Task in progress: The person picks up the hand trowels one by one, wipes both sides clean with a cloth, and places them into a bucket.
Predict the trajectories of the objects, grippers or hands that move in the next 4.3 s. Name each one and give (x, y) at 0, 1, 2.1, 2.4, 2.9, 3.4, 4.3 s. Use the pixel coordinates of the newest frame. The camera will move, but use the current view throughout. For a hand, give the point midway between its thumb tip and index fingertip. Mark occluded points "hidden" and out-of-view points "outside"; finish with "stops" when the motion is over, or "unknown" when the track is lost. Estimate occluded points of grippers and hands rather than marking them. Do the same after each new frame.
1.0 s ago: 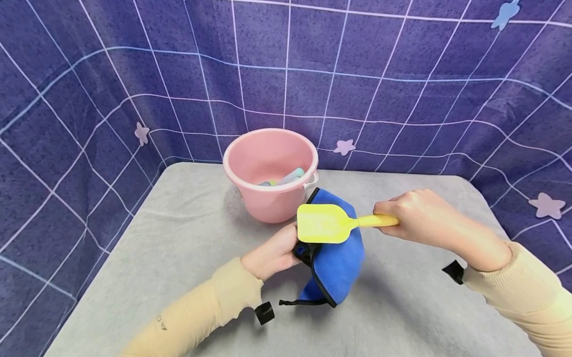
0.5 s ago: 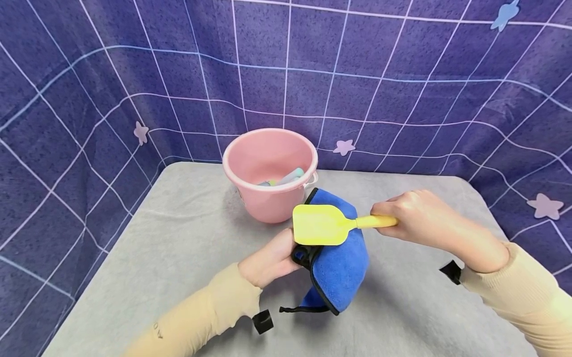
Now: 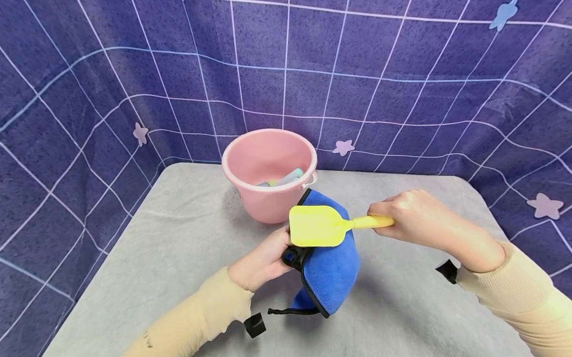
yellow plastic hand trowel: (337, 226) (346, 227) (354, 229) (351, 222) (332, 194) (305, 169) (279, 170)
blue cloth with black trim: (328, 264) (297, 258) (266, 263) (253, 252) (211, 212) (191, 192) (185, 189)
left hand: (304, 235) (282, 238) (248, 247) (235, 241) (200, 213) (177, 193) (177, 191)
right hand: (376, 224) (387, 226) (393, 229) (384, 228) (359, 205) (331, 181) (293, 172)

